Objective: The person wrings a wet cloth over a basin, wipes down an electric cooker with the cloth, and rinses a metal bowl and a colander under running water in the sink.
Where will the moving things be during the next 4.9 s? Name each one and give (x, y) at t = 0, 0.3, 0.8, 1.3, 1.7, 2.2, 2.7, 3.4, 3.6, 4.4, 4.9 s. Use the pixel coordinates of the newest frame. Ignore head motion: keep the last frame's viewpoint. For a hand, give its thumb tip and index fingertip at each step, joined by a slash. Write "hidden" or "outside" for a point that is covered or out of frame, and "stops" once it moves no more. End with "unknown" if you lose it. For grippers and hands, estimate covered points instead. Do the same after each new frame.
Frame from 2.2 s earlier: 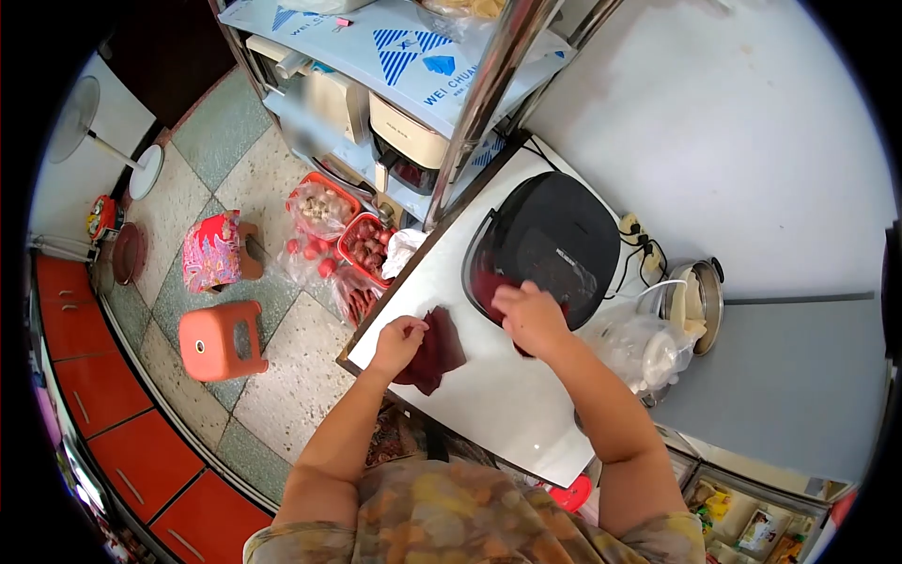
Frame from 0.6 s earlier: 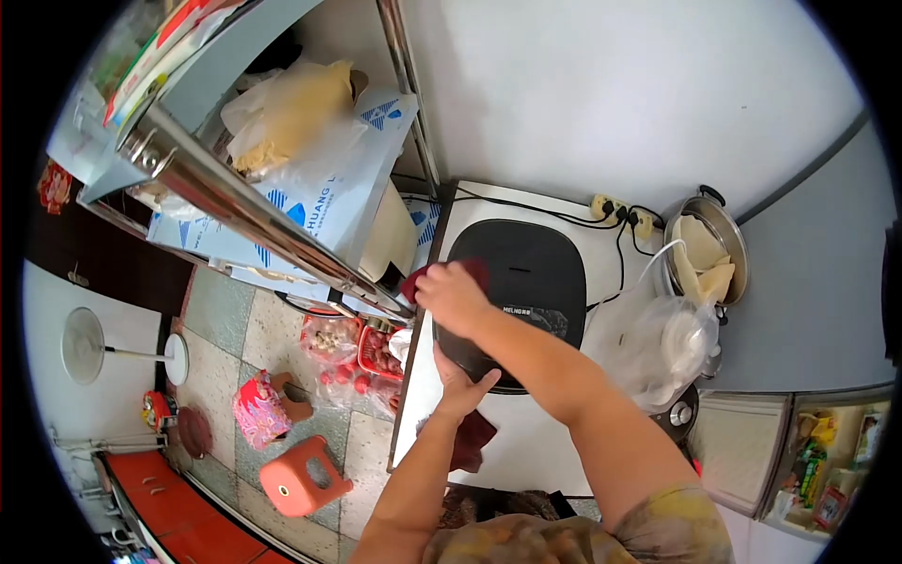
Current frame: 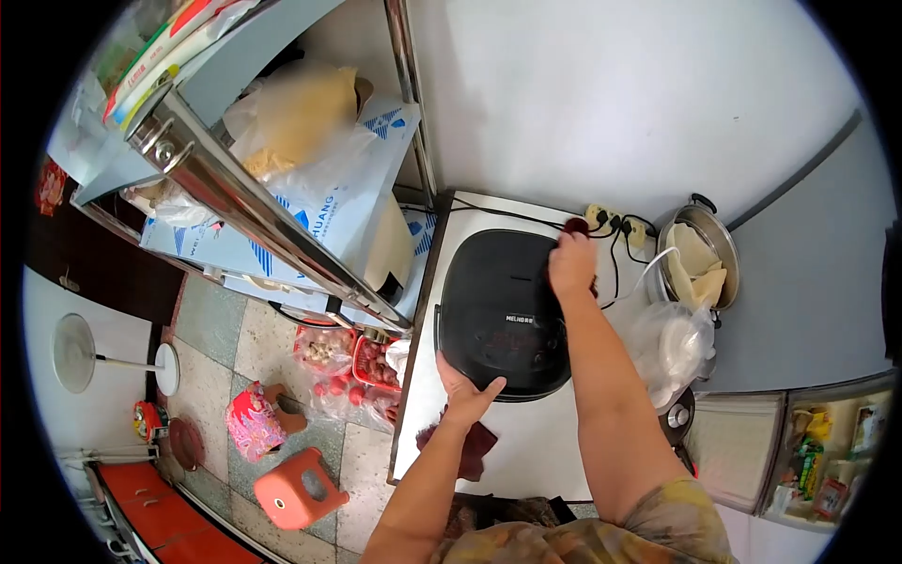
dark red wiping cloth: (571, 237) (459, 277) (558, 237) (569, 386) (576, 273) (467, 252) (435, 333) (431, 284) (461, 244) (586, 298) (553, 443)
left hand: (500, 382)/(442, 350) (500, 382)/(443, 348) (501, 381)/(448, 346) (500, 381)/(443, 348) (500, 380)/(439, 351) (501, 380)/(443, 350) (503, 378)/(457, 353) (503, 376)/(439, 362) (502, 377)/(439, 362) (503, 378)/(441, 362) (501, 378)/(451, 371)
right hand: (557, 249)/(559, 245) (441, 297)/(439, 293) (556, 260)/(553, 246) (568, 391)/(576, 372) (578, 267)/(575, 255) (455, 275)/(449, 274) (449, 349)/(446, 349) (450, 287)/(440, 291) (471, 240)/(458, 243) (593, 283)/(581, 268) (567, 424)/(569, 404)

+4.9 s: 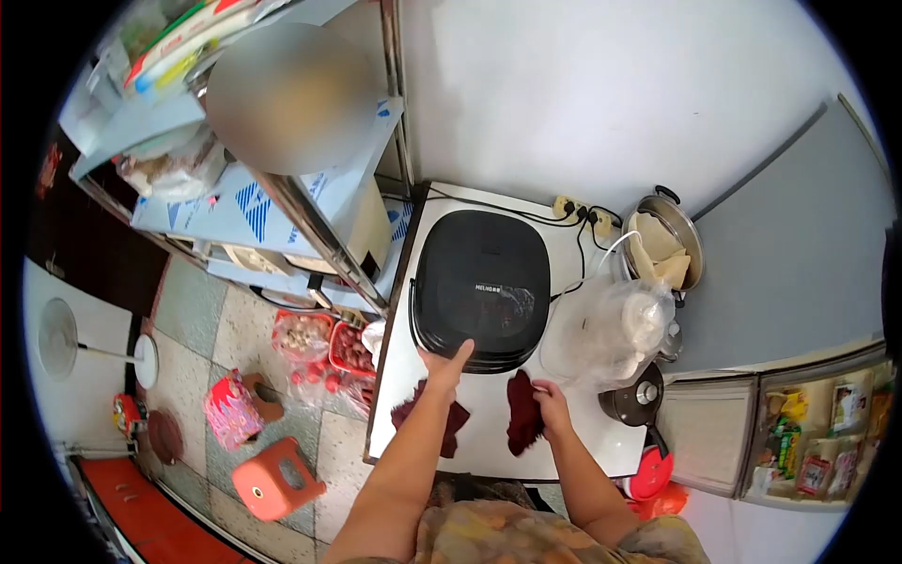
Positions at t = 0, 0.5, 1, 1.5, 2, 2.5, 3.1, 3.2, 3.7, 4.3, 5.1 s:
dark red wiping cloth: (523, 412) (499, 394) (500, 357) (506, 378) (453, 462) (391, 515) outside outside outside outside outside
black electric cooker: (481, 290) (478, 282) (475, 253) stops
orange plastic stool: (276, 481) (276, 481) (276, 481) (276, 481) (276, 481) (276, 481) (276, 481) (276, 481) (276, 481) (276, 481) (257, 498)
left hand: (471, 344)/(425, 341) (461, 331)/(440, 326) (457, 289)/(437, 293) (442, 320)/(431, 320) (440, 442)/(465, 441) (371, 509)/(380, 498) outside outside outside outside outside
right hand: (536, 393)/(537, 375) (510, 370)/(530, 339) (506, 330)/(525, 301) (516, 360)/(515, 343) (467, 443)/(461, 428) (473, 497)/(462, 483) (553, 468)/(546, 459) (533, 468)/(526, 459) (405, 537)/(399, 530) (350, 545)/(346, 537) (240, 536)/(240, 531)

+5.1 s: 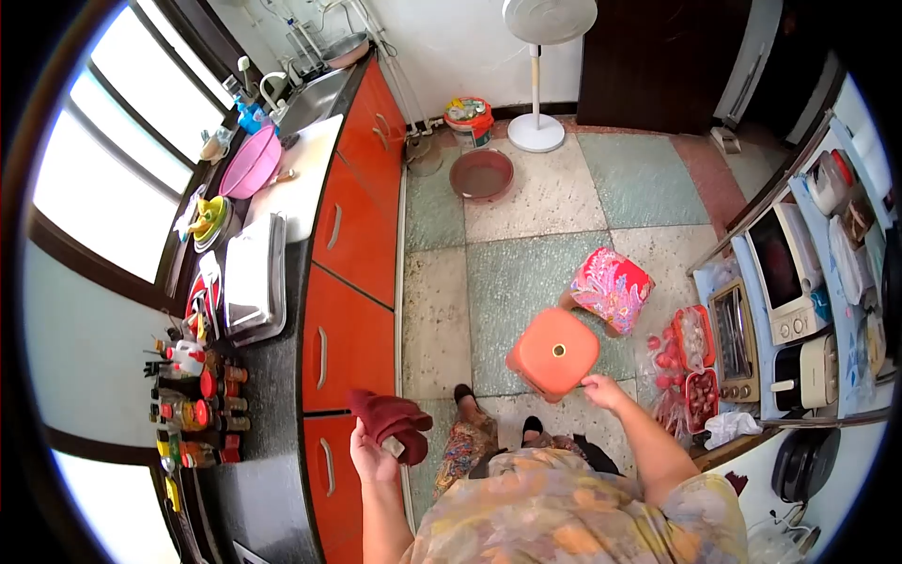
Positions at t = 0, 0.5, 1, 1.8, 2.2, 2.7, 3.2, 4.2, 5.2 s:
dark red wiping cloth: (392, 423) (408, 279) (422, 236) (494, 116) (491, 89) (464, 95) (446, 88) (467, 93) (399, 103)
left hand: (358, 422)/(369, 407) (361, 255)/(382, 242) (388, 228)/(389, 210) (469, 79)/(468, 74) (458, 76)/(457, 68) (435, 75)/(438, 67) (432, 54)/(436, 40) (460, 77)/(476, 75) (388, 90)/(393, 93)
right hand: (582, 388)/(580, 382) (433, 254)/(409, 269) (426, 212)/(426, 213) (514, 108)/(514, 106) (509, 79)/(508, 70) (470, 86)/(466, 77) (451, 96)/(456, 91) (453, 74)/(450, 71) (390, 93)/(386, 81)

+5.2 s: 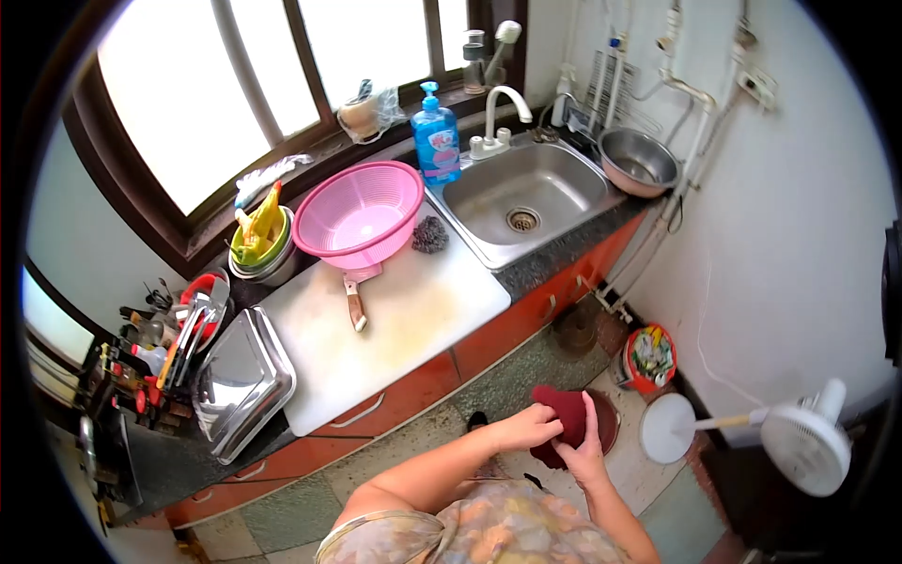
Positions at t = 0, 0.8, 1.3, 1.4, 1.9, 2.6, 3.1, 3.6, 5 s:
dark red wiping cloth: (560, 422) (503, 264) (518, 270) stops
stainless steel bowl: (637, 159) (637, 159) (637, 159) (637, 159) (637, 161) (610, 178) (530, 194) (513, 219) (517, 208)
left hand: (558, 426)/(560, 427) (330, 262)/(339, 279) (417, 256)/(411, 263) (443, 257)/(436, 260) (437, 251)/(435, 252) (450, 237)/(451, 238) (426, 261)/(424, 260) (417, 284)/(414, 285) (414, 357)/(409, 359)
right hand: (550, 440)/(584, 395) (521, 277)/(509, 239) (606, 204)/(606, 203) (636, 191)/(633, 201) (649, 184)/(646, 191) (648, 198)/(643, 203) (567, 195)/(563, 199) (553, 214)/(552, 217) (452, 174)/(445, 157)

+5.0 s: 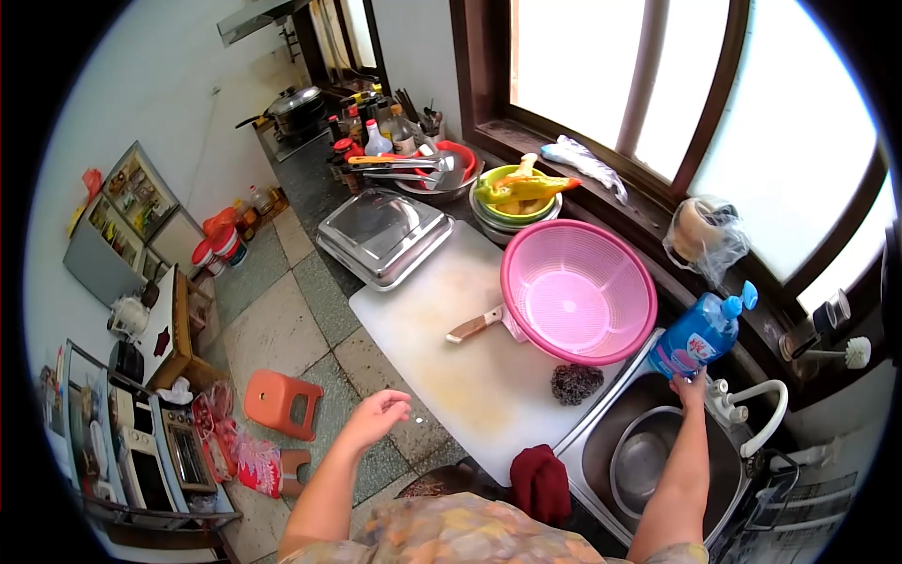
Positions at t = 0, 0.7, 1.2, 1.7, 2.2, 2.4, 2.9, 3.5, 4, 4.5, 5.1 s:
pink plastic colander: (578, 290) (579, 293) (576, 290) (587, 364) (649, 451) (647, 449) (647, 434) (644, 430) (644, 430) (649, 418) (658, 423)
left hand: (405, 405)/(409, 399) (533, 299)/(528, 320) (520, 323)/(528, 327) (501, 380)/(513, 372) (606, 449)/(608, 444) (607, 451)/(608, 445) (606, 448)/(604, 441) (602, 446)/(601, 442) (600, 447)/(600, 445) (598, 446)/(602, 437) (599, 457)/(605, 443)
right hand: (675, 376)/(695, 357) (661, 477)/(659, 477) (646, 540)/(639, 537) (692, 528)/(684, 524) (735, 451)/(740, 441) (737, 428)/(744, 422) (740, 416)/(740, 414) (737, 419)/(743, 414) (737, 419)/(744, 412) (712, 463)/(718, 456) (662, 512)/(685, 504)

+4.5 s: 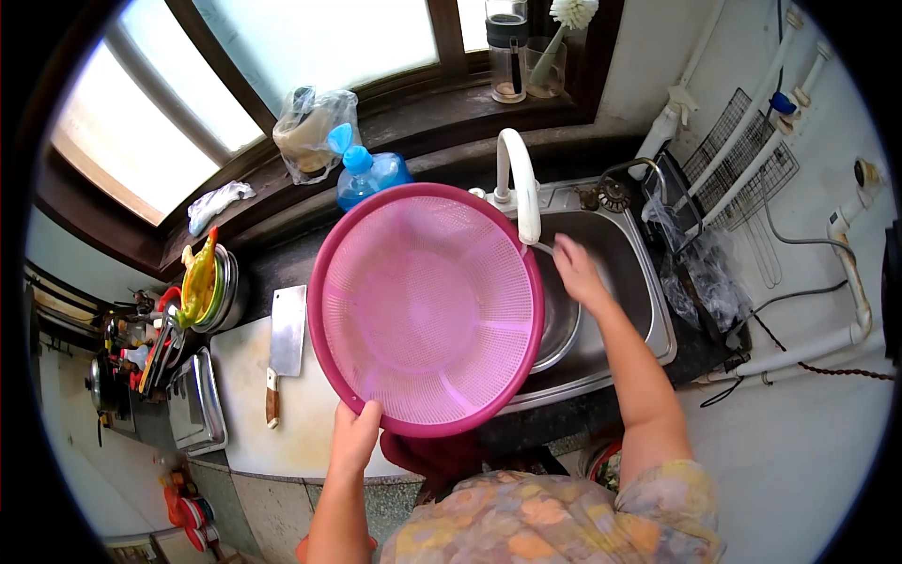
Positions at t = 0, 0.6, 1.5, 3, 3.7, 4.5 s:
pink plastic colander: (426, 309) (445, 303) (566, 302) (580, 284) (532, 278) (560, 292)
left hand: (375, 405)/(380, 388) (405, 399)/(404, 378) (507, 347)/(517, 343) (482, 268)/(485, 255) (456, 255)/(454, 239) (468, 247)/(465, 239)
right hand: (551, 255)/(554, 241) (531, 366)/(558, 326) (573, 405)/(628, 378) (573, 414)/(579, 389) (571, 404)/(572, 386) (600, 379)/(617, 361)

